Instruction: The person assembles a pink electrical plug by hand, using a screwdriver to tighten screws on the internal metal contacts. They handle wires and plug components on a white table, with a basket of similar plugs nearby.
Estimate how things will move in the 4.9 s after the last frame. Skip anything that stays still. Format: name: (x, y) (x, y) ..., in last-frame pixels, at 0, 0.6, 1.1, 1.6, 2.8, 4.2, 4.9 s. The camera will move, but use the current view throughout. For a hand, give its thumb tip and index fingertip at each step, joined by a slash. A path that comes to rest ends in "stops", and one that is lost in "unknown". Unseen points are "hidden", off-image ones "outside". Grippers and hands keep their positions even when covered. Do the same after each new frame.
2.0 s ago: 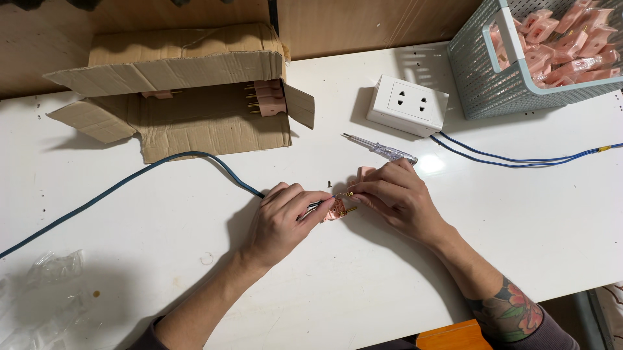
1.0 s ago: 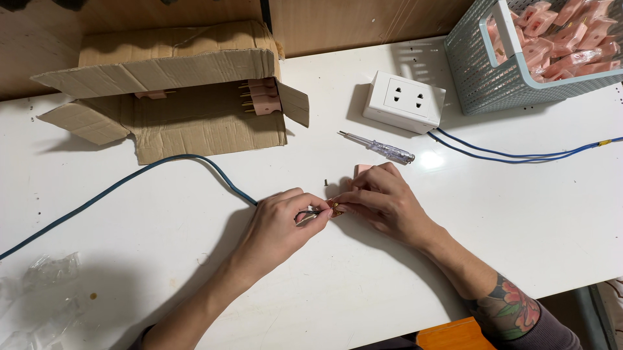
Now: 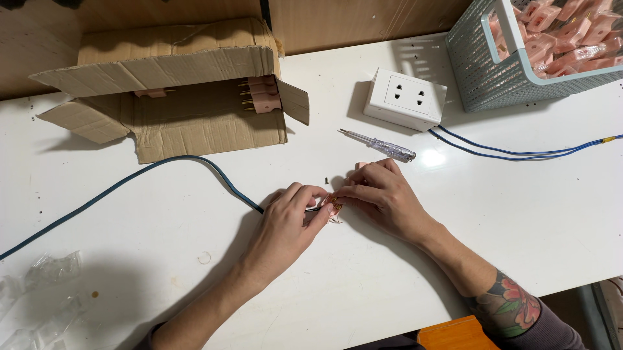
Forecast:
clear-handled tester screwdriver: (380, 146) (380, 146) (380, 146) (380, 146) (423, 135) (374, 186) (355, 194)
right hand: (340, 198)/(336, 193) (344, 196)/(338, 193) (350, 193)/(344, 193) (350, 189)/(349, 193) (443, 135)/(446, 124) (391, 188)/(393, 170) (365, 199)/(357, 188)

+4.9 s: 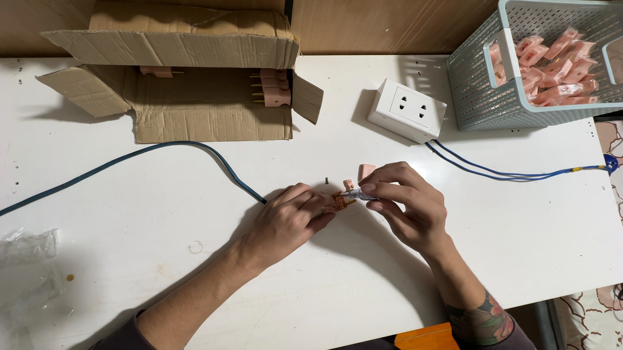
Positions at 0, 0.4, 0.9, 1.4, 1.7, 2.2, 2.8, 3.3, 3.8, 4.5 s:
right hand: (369, 201)/(364, 189) (376, 195)/(374, 180) (372, 200)/(371, 189) (375, 203)/(373, 189) (367, 205)/(381, 193) (384, 203)/(367, 190) (359, 216)/(379, 198) (379, 208)/(370, 193) (363, 209)/(386, 186) (367, 205)/(380, 193)

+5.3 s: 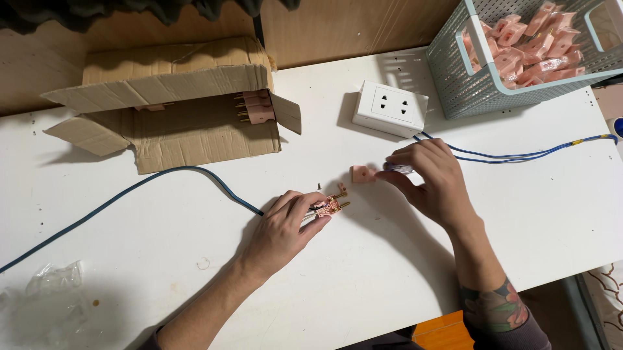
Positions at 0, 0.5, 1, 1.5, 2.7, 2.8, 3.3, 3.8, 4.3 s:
clear-handled tester screwdriver: (397, 168) (393, 159) (403, 158) (403, 158) (403, 158) (403, 158) (393, 160) (417, 166) (369, 196)
right hand: (378, 173)/(389, 164) (379, 165)/(384, 153) (344, 208)/(340, 200) (337, 210)/(335, 202) (339, 208)/(338, 200) (345, 204)/(343, 197) (389, 166)/(386, 152) (442, 172)/(449, 154) (395, 192)/(393, 184)

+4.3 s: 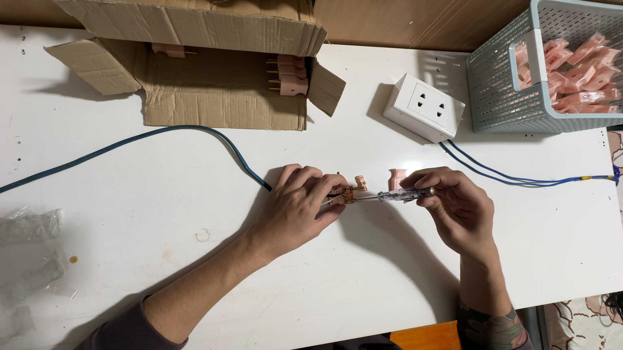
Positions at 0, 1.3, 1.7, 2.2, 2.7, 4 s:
clear-handled tester screwdriver: (396, 195) (384, 206) (386, 201) (382, 204) (384, 204) (394, 182)
right hand: (423, 196)/(422, 188) (402, 216)/(396, 204) (413, 210)/(405, 189) (398, 216)/(394, 200) (393, 217)/(397, 197) (367, 198)/(363, 193)

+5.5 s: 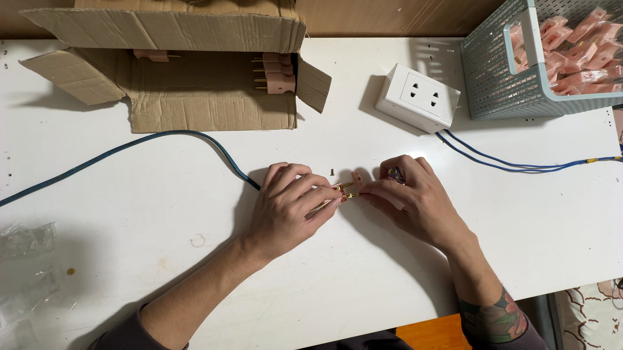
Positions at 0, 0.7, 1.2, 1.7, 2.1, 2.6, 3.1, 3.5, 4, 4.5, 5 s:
clear-handled tester screwdriver: (396, 175) (395, 177) (392, 181) (385, 185) (386, 185) (387, 185) (382, 186) (377, 187) (373, 189) (373, 198) (392, 189)
left hand: (335, 194)/(334, 198) (343, 201)/(340, 195) (342, 202)/(337, 199) (339, 198)/(335, 197) (345, 205)/(342, 187) (338, 193)/(337, 195) (339, 197)/(341, 194) (329, 208)/(327, 195) (318, 200)/(322, 204) (325, 203)/(327, 205) (325, 203)/(323, 208)
right hand: (366, 196)/(362, 188) (366, 196)/(360, 189) (364, 201)/(359, 193) (357, 200)/(349, 192) (355, 198)/(352, 192) (358, 195)/(356, 190) (354, 196)/(351, 190) (351, 197)/(348, 192) (352, 199)/(347, 197) (348, 203)/(351, 204) (378, 199)/(357, 188)

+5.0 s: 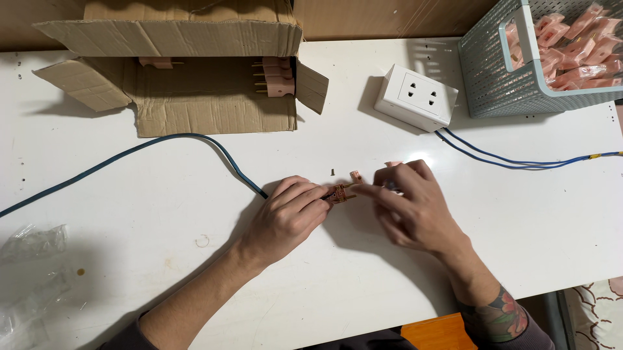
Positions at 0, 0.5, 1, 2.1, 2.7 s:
clear-handled tester screwdriver: (391, 187) (394, 186) (379, 184) hidden hidden
left hand: (326, 202)/(324, 207) (328, 199)/(325, 205) (327, 199)/(326, 202) (329, 196)/(337, 198) (329, 197)/(337, 201)
right hand: (378, 197)/(357, 186) (366, 193)/(356, 189) (349, 194)/(342, 191) (355, 189)/(346, 191) (359, 194)/(348, 195)

